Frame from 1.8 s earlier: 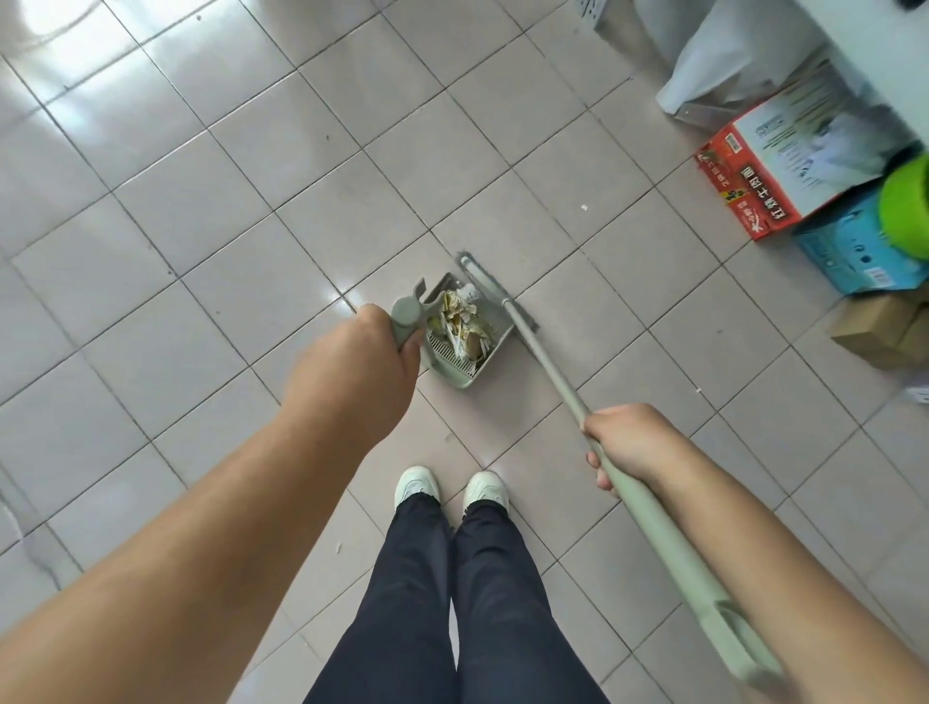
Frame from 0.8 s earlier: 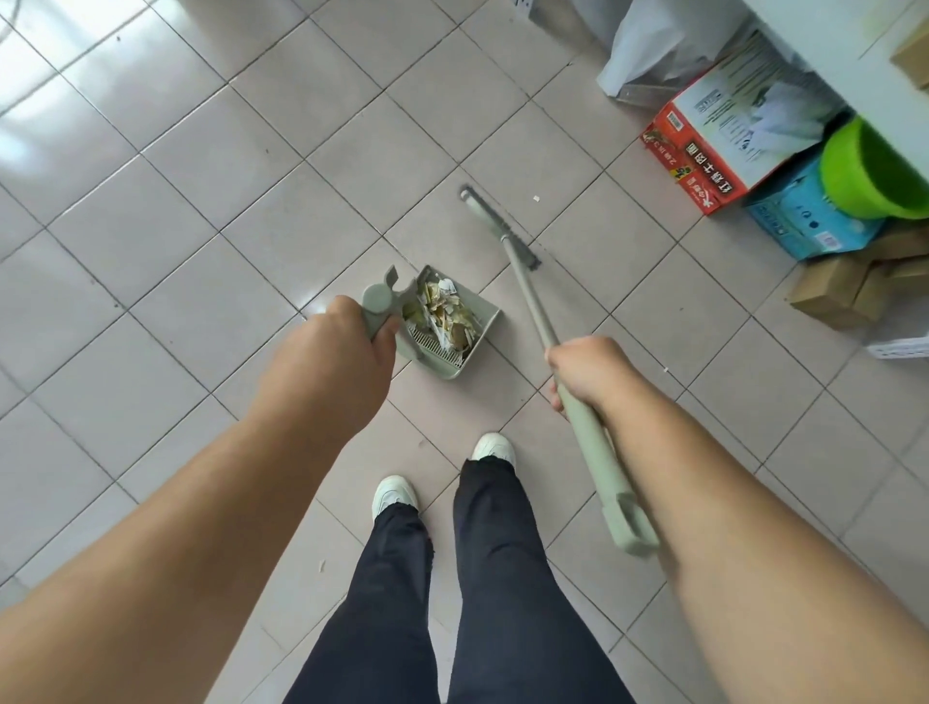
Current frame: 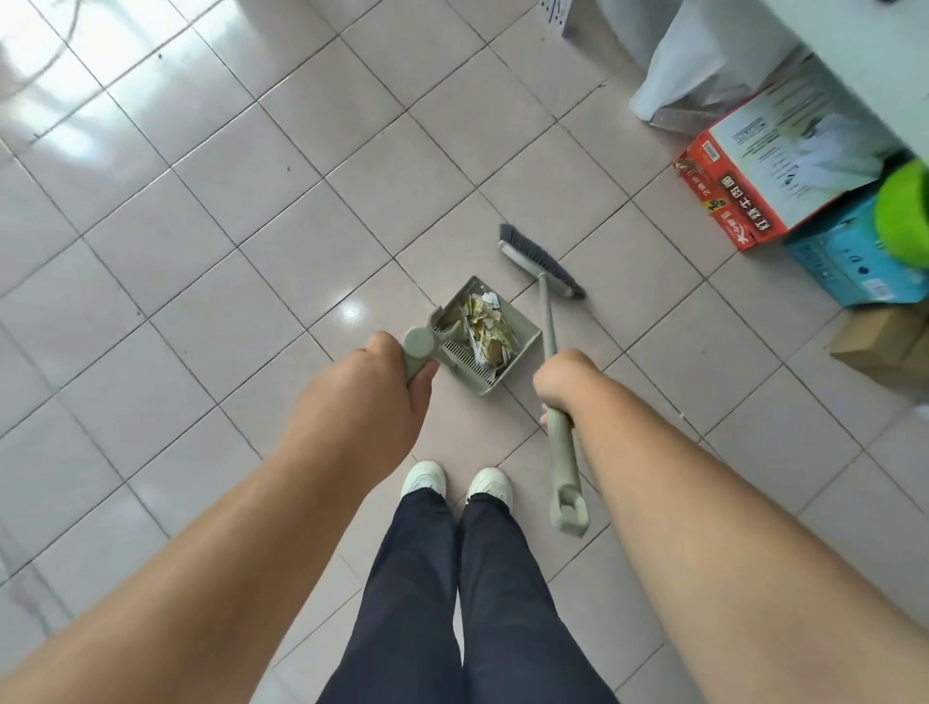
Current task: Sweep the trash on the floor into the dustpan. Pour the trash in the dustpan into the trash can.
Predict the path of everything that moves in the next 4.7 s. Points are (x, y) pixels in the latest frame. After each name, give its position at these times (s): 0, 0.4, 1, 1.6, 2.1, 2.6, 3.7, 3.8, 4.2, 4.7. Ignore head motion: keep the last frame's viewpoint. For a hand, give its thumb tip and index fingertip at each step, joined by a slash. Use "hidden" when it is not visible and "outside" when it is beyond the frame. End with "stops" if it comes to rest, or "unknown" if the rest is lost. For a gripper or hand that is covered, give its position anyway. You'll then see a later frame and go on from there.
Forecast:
green long-handled broom: (550, 345) (585, 450) (727, 526) (640, 509) (664, 530) (648, 463) (924, 664) outside outside outside
green long-handled dustpan: (476, 340) (483, 352) (590, 418) (641, 423) (647, 430) (654, 432) outside outside outside outside
pile of paper scraps and peels: (485, 329) (485, 329) (596, 407) (657, 421) (657, 421) (657, 421) outside outside outside outside
left hand: (428, 350)/(387, 372) (428, 354)/(386, 374) (547, 408)/(502, 401) (615, 430)/(572, 415) (618, 434)/(574, 418) (627, 439)/(579, 418) outside outside outside outside
right hand: (547, 384)/(551, 381) (609, 513)/(590, 524) (715, 561)/(704, 563) (642, 558)/(625, 561) (664, 586)/(654, 595) (645, 489)/(630, 489) outside/(927, 595) outside outside outside

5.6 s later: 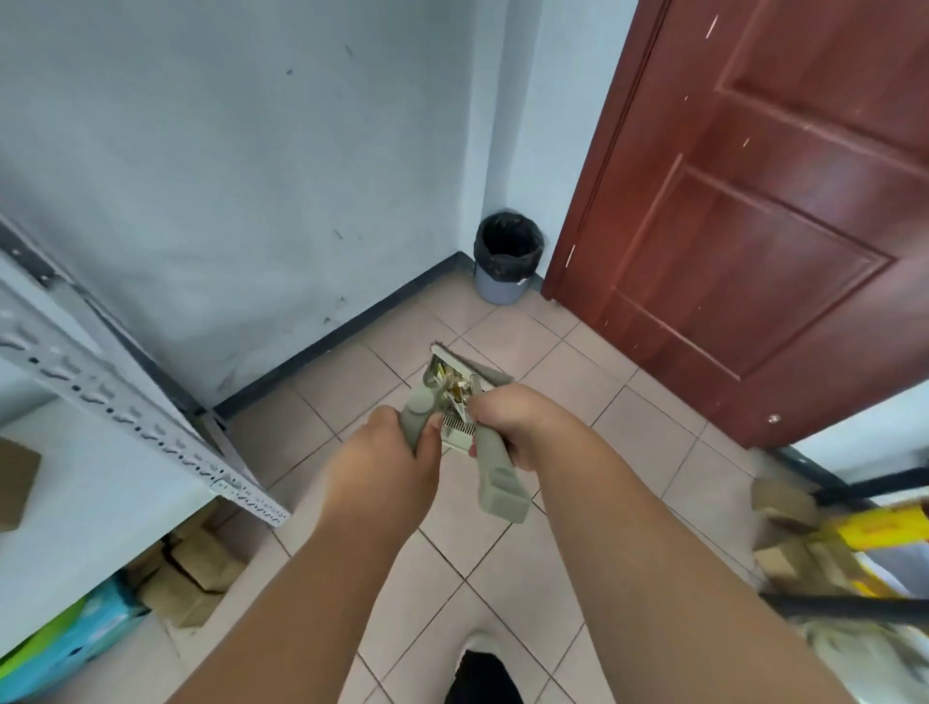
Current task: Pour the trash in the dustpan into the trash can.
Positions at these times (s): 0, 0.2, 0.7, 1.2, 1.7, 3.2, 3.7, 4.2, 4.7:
green long-handled broom: (491, 450) (515, 337) (528, 174) (566, 117) (596, 148) (624, 102) (638, 94) (653, 86) (640, 95)
green long-handled dustpan: (451, 404) (476, 286) (501, 114) (552, 67) (545, 57) (592, 75) (603, 61) (582, 46) (568, 62)
pile of paper scraps and peels: (456, 388) (476, 281) (501, 121) (555, 90) (540, 66) (588, 86) (593, 72) (579, 56) (565, 71)
left hand: (435, 408)/(404, 436) (461, 285)/(437, 314) (489, 106)/(469, 126) (554, 60)/(535, 75) (597, 54)/(576, 68) (613, 38)/(613, 47) (634, 12)/(632, 14) (632, 70)/(623, 67) (607, 75)/(602, 78)
right hand: (475, 413)/(470, 417) (495, 311)/(491, 315) (517, 160)/(516, 158) (566, 130)/(563, 127) (582, 151)/(588, 140) (611, 105)/(616, 97) unknown

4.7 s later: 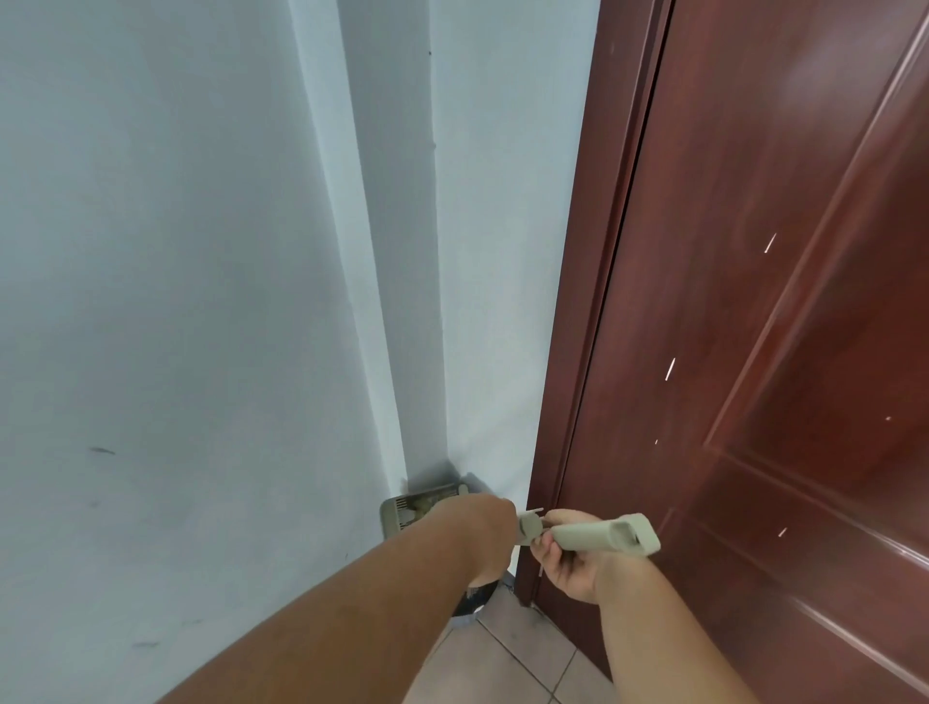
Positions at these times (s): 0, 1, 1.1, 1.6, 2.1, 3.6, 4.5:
green long-handled broom: (569, 537) (589, 563) (584, 565) (582, 564) (572, 559) (504, 512) (525, 513)
green long-handled dustpan: (417, 512) (410, 519) (412, 518) (409, 511) (516, 513) (413, 541) (414, 557)
pile of paper scraps and peels: (422, 508) (419, 519) (428, 523) (442, 546) (457, 571) (427, 543) (440, 548)
left hand: (490, 541)/(489, 528) (494, 566)/(504, 549) (492, 571)/(504, 550) (492, 552)/(500, 539) (475, 509)/(479, 500) (477, 500)/(458, 506) (517, 468)/(485, 472)
right hand: (531, 524)/(525, 534) (561, 570)/(559, 588) (557, 560)/(558, 574) (551, 553)/(558, 570) (537, 550)/(546, 563) (479, 505)/(480, 508) (536, 502)/(542, 505)

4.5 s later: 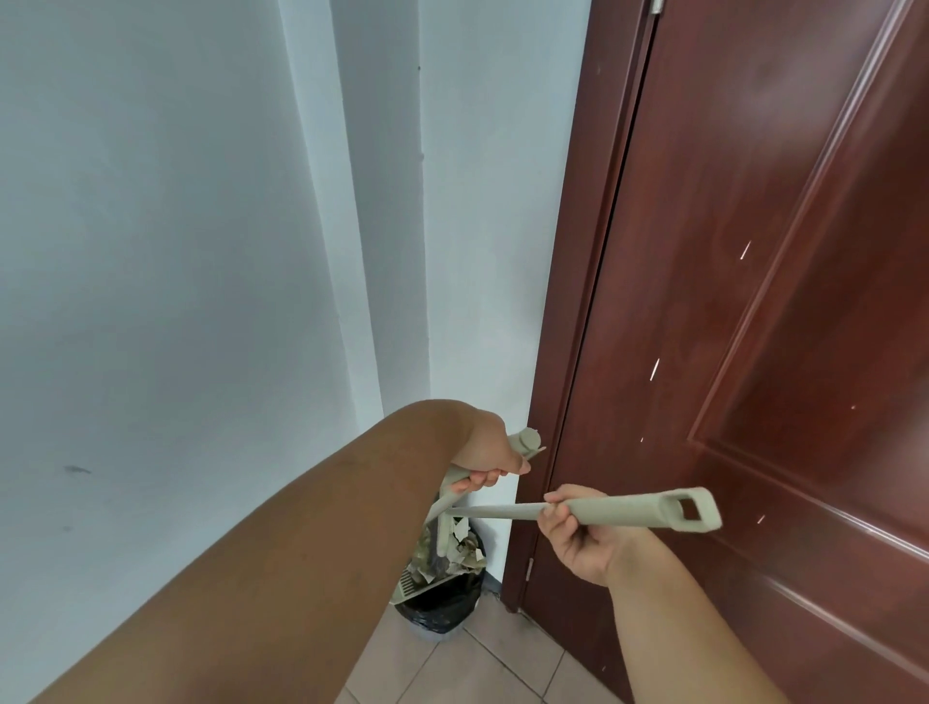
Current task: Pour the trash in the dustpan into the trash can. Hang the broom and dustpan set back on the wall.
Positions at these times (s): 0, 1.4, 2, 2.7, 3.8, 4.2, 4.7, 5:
green long-handled broom: (530, 511) (490, 505) (470, 537) (488, 567) (485, 577) (451, 540) (434, 452) (423, 421)
green long-handled dustpan: (428, 559) (404, 575) (399, 587) (384, 581) (372, 578) (361, 575) (361, 552) (360, 541)
pile of paper scraps and peels: (453, 549) (419, 578) (419, 611) (417, 600) hidden hidden (382, 587) (382, 587)
left hand: (524, 466)/(494, 471) (493, 450)/(463, 456) (492, 452)/(471, 454) (477, 450)/(457, 450) (454, 447)/(434, 448) (437, 441)/(418, 444) (403, 414)/(389, 423) (377, 390)/(359, 404)
right hand: (540, 500)/(547, 502) (480, 497)/(495, 497) (457, 525)/(470, 529) (492, 569)/(502, 573) (484, 586)/(487, 589) (452, 534)/(461, 533) (431, 420)/(427, 429) (418, 383)/(412, 388)

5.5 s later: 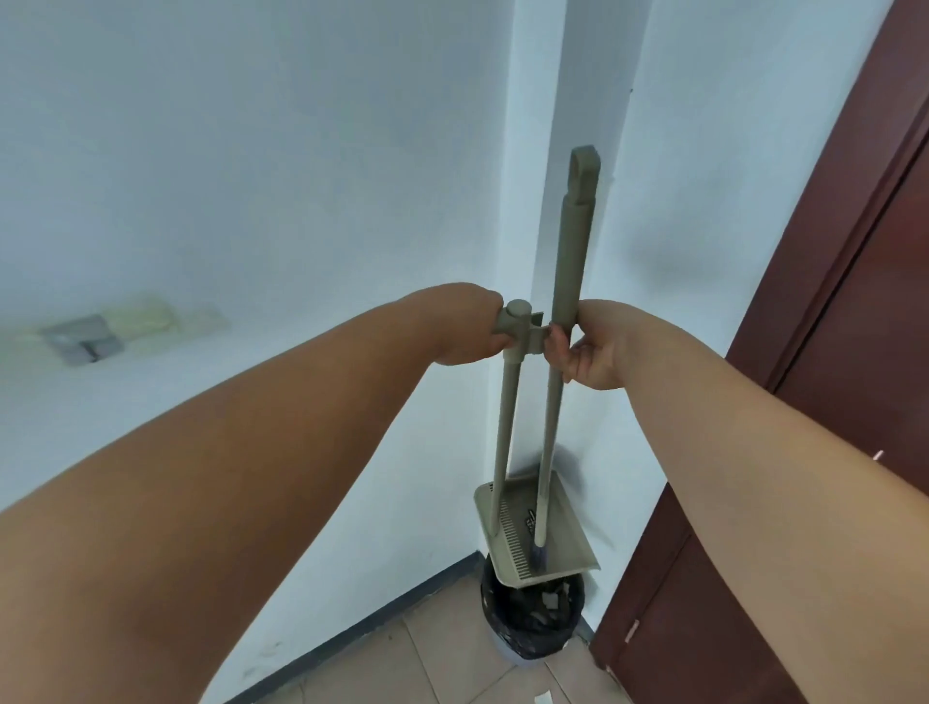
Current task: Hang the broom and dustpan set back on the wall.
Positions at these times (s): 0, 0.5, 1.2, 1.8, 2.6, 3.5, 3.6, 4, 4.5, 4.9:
green long-handled broom: (556, 385) (514, 331) (446, 286) (327, 239) (202, 259) (94, 353) (83, 370) (67, 398) (83, 423) (95, 432)
green long-handled dustpan: (520, 515) (493, 488) (443, 481) (297, 426) (160, 427) (60, 446) (47, 457) (36, 475) (74, 502) (79, 513)
left hand: (508, 333)/(482, 329) (458, 275)/(430, 269) (372, 209)/(338, 202) (240, 141)/(203, 131) (109, 167)/(85, 150) (28, 271)/(29, 249) (26, 288)/(25, 265) (14, 339)/(13, 291) (40, 377)/(34, 338) (50, 382)/(50, 346)
right hand: (547, 328)/(550, 346) (489, 276)/(503, 315) (441, 268)/(439, 273) (305, 199)/(312, 204) (174, 229)/(189, 228) (59, 334)/(96, 330) (52, 352)/(85, 346) (46, 393)/(72, 388) (69, 428)/(92, 423) (80, 431)/(105, 426)

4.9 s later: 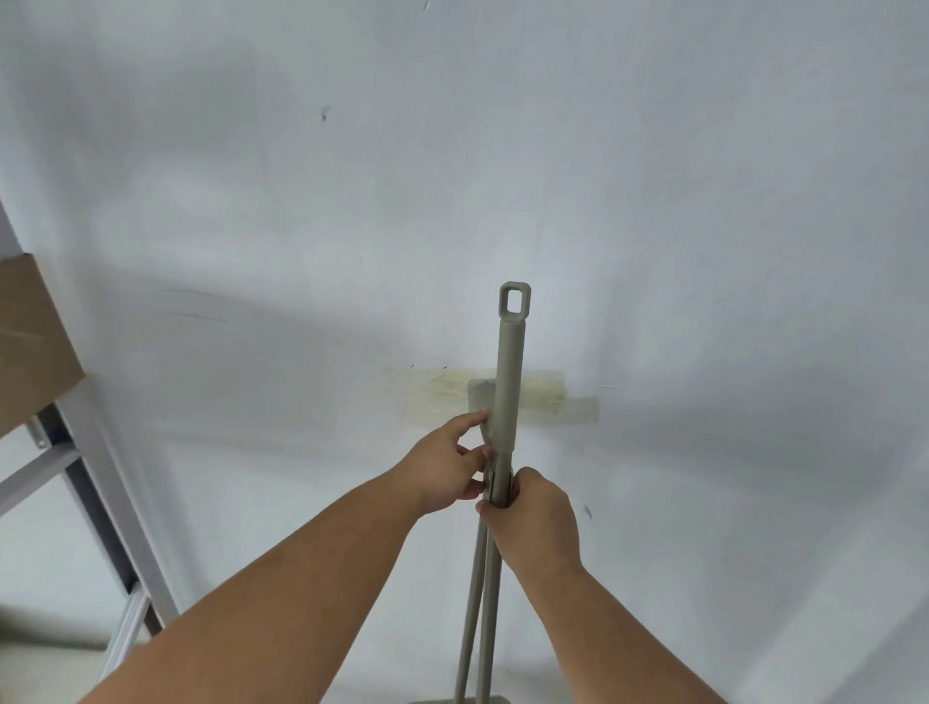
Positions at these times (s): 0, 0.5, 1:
green long-handled broom: (498, 501) (499, 518) (492, 525)
green long-handled dustpan: (475, 581) (468, 596) (462, 606)
left hand: (490, 445)/(489, 408) (493, 473)/(494, 434) (488, 481)/(490, 441)
right hand: (486, 494)/(507, 499) (488, 521)/(502, 523) (481, 523)/(499, 523)

